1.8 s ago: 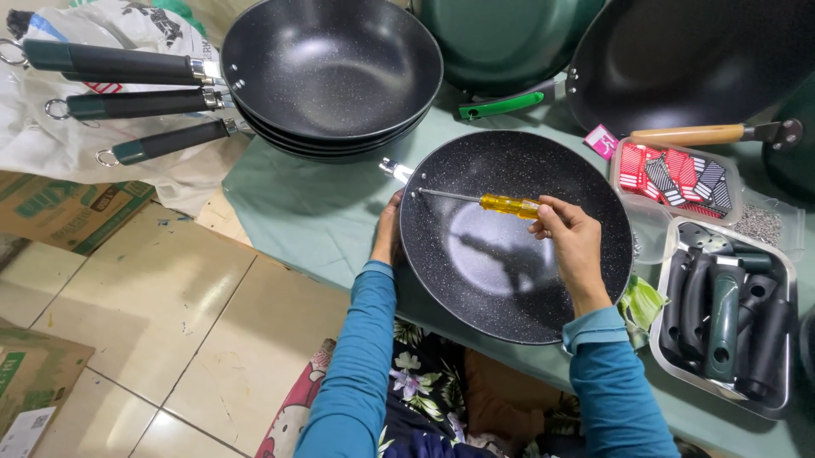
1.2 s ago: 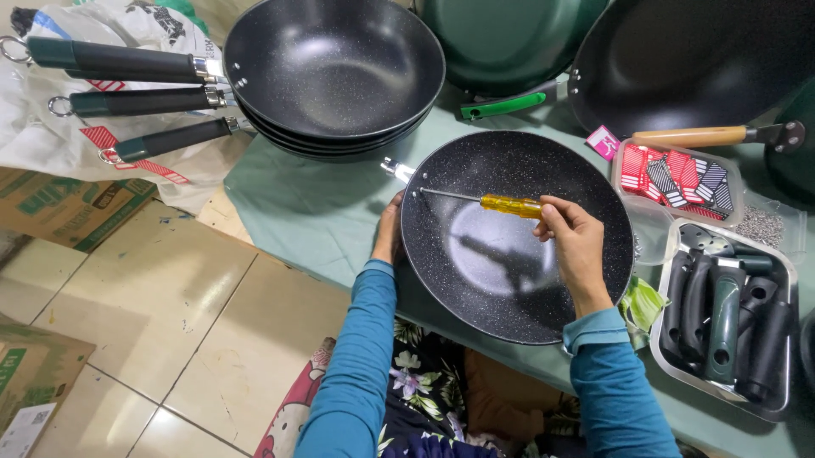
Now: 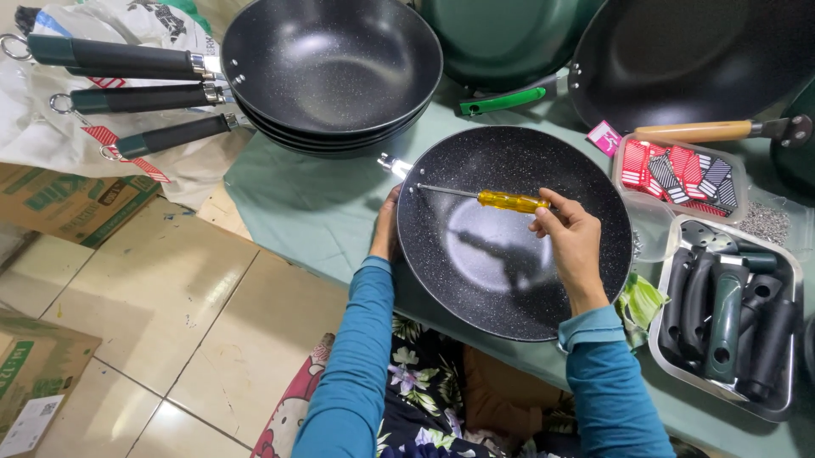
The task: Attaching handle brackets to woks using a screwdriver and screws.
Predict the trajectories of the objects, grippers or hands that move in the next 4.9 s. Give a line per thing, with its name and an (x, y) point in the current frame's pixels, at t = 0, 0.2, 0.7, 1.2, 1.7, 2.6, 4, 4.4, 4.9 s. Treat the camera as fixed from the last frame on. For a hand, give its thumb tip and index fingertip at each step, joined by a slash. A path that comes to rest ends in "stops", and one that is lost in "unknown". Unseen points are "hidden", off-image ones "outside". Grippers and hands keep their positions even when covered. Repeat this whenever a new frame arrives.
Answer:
right hand: (540, 212)/(544, 192) (542, 207)/(545, 191) (538, 211)/(543, 194) (543, 205)/(542, 190) (544, 204)/(544, 192) (544, 206)/(544, 192) (554, 194)/(552, 183) stops

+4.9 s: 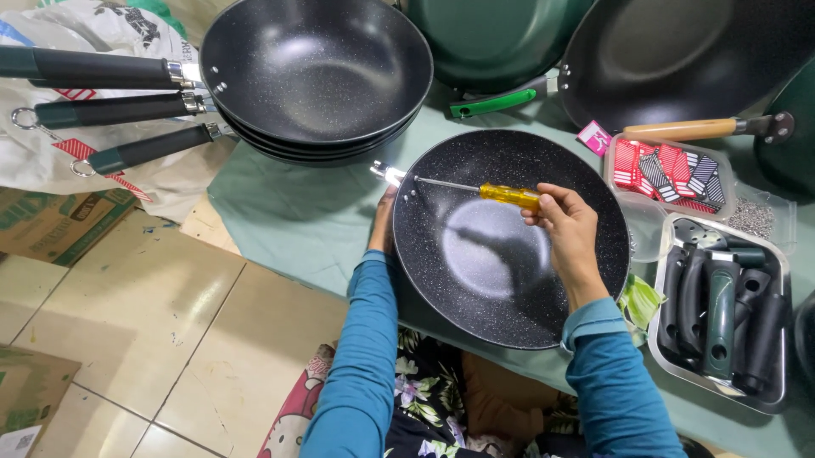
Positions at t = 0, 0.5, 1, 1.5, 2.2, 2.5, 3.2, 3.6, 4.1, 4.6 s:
left hand: (399, 198)/(407, 191) (394, 197)/(404, 192) (395, 197)/(404, 193) (399, 193)/(406, 185) (378, 218)/(387, 212) (363, 234)/(374, 227) (344, 239)/(357, 233) (346, 249)/(360, 245) (402, 194)/(414, 193) (398, 195)/(410, 194)
right hand: (545, 196)/(541, 185) (542, 203)/(542, 183) (535, 196)/(531, 188) (538, 205)/(540, 183) (530, 207)/(533, 185) stops

